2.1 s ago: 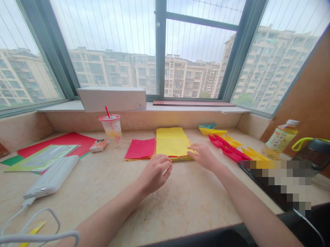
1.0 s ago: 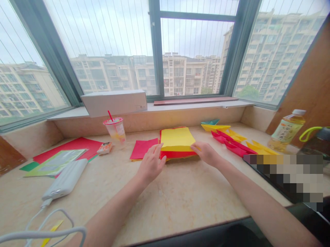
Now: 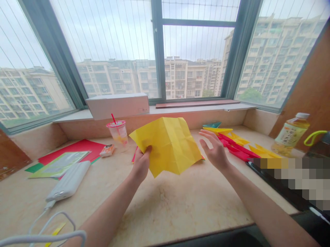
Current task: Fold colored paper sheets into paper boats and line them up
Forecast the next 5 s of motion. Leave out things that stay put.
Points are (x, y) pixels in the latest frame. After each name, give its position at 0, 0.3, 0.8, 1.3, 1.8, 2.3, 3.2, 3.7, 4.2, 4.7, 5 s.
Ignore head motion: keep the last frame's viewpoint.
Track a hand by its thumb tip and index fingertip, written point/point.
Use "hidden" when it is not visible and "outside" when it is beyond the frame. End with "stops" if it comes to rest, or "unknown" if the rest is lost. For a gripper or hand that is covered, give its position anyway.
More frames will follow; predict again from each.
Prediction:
creased yellow paper sheet: (168, 145) (176, 149) (177, 150) (175, 154) (182, 172) (186, 203) (188, 206) (193, 210) (191, 204) (180, 197) (182, 182)
left hand: (154, 146)/(153, 143) (155, 147)/(154, 146) (154, 148)/(155, 144) (162, 151)/(163, 147) (140, 140)/(155, 137) (173, 165)/(178, 163) (172, 164)/(177, 164) (173, 170)/(178, 169) (165, 156)/(177, 157) (167, 155)/(169, 153) (162, 149)/(164, 151)
right hand: (201, 141)/(197, 135) (197, 147)/(190, 146) (197, 148)/(184, 147) (192, 154)/(189, 137) (198, 148)/(188, 150) (192, 167)/(182, 164) (193, 168)/(182, 166) (200, 181)/(182, 170) (196, 181)/(182, 167) (195, 169)/(184, 154) (194, 156)/(189, 146)

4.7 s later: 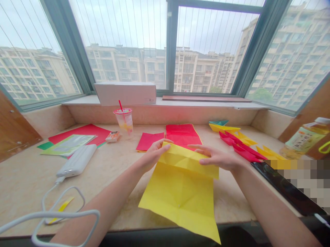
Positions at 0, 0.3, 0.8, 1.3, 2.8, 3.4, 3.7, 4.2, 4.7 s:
creased yellow paper sheet: (182, 187) (184, 173) (189, 175) (187, 171) (184, 188) (181, 185) (184, 154) (181, 148) (182, 148)
left hand: (172, 146)/(174, 145) (168, 140)/(169, 142) (170, 140)/(170, 144) (176, 147)/(174, 140) (180, 151)/(182, 154) (165, 138)/(176, 144) (156, 133)/(168, 134) (166, 143)/(180, 142) (159, 138)/(181, 144)
right hand: (199, 162)/(189, 147) (199, 150)/(194, 140) (200, 144)/(196, 141) (200, 141)/(197, 139) (191, 157)/(192, 162) (193, 153)/(193, 159) (205, 138)/(200, 143) (197, 141)/(194, 144) (196, 142)/(196, 143)

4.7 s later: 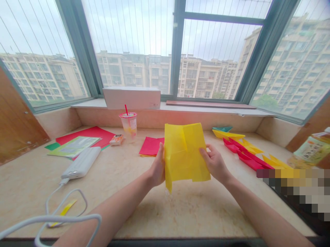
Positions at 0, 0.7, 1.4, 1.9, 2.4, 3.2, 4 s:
creased yellow paper sheet: (186, 154) (185, 156) (184, 163) (187, 161) (188, 158) (185, 156) (184, 143)
left hand: (164, 143)/(185, 150) (167, 145)/(186, 153) (176, 149)/(180, 145) (167, 144)/(185, 148) (167, 145)/(167, 138) (170, 150)/(162, 133) (170, 148)/(168, 136)
right hand: (200, 149)/(200, 149) (200, 151)/(198, 150) (195, 155)/(187, 159) (204, 146)/(192, 150) (206, 145)/(191, 148) (206, 144)/(192, 145) (198, 153)/(201, 137)

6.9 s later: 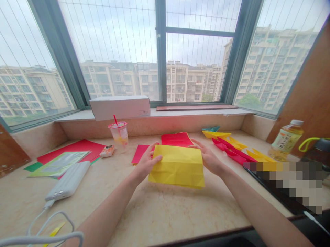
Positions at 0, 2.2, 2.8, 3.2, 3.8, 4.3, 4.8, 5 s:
creased yellow paper sheet: (177, 165) (180, 163) (175, 159) (178, 161) (176, 170) (174, 177) (174, 176) (175, 172)
left hand: (164, 155)/(158, 142) (161, 151)/(164, 148) (165, 156)/(162, 148) (166, 155)/(166, 149) (172, 167)/(177, 156) (172, 166)/(175, 154) (173, 167)/(173, 150) (173, 163)/(172, 151)

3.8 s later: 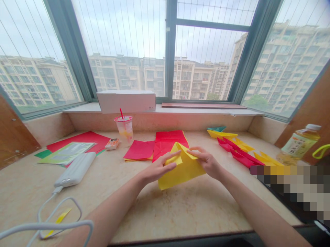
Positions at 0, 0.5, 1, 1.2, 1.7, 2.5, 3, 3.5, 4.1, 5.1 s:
creased yellow paper sheet: (180, 167) (178, 174) (178, 173) (179, 169) (185, 167) (176, 150) (178, 144) (180, 144) (181, 146) (185, 143)
left hand: (177, 164)/(181, 153) (177, 163)/(180, 151) (177, 164)/(177, 147) (178, 160)/(177, 148) (176, 165)/(179, 147) (173, 154)/(181, 149) (174, 155)/(179, 147) (184, 168)/(191, 160) (183, 163)/(190, 160) (177, 153)/(181, 152)
right hand: (196, 161)/(186, 153) (188, 166)/(181, 162) (187, 165)/(181, 156) (191, 163)/(184, 153) (195, 153)/(192, 154) (192, 169)/(181, 165) (189, 163)/(184, 160) (189, 160)/(187, 162) (190, 159)/(188, 161) (194, 167)/(183, 166)

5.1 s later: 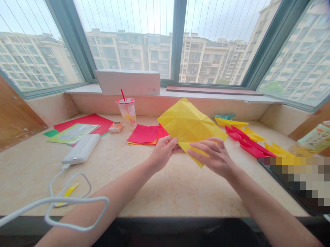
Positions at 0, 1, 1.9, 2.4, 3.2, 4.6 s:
creased yellow paper sheet: (191, 129) (189, 129) (185, 134) (188, 131) (189, 129) (186, 158)
left hand: (181, 139)/(186, 137) (185, 147)/(193, 143) (187, 146)/(193, 143) (189, 149)/(196, 146) (190, 148)/(196, 146) (181, 147)/(185, 144)
right hand: (199, 154)/(188, 152) (198, 147)/(196, 144) (198, 145)/(193, 144) (196, 143)/(196, 145) (196, 142)/(195, 142) (198, 146)/(191, 141)

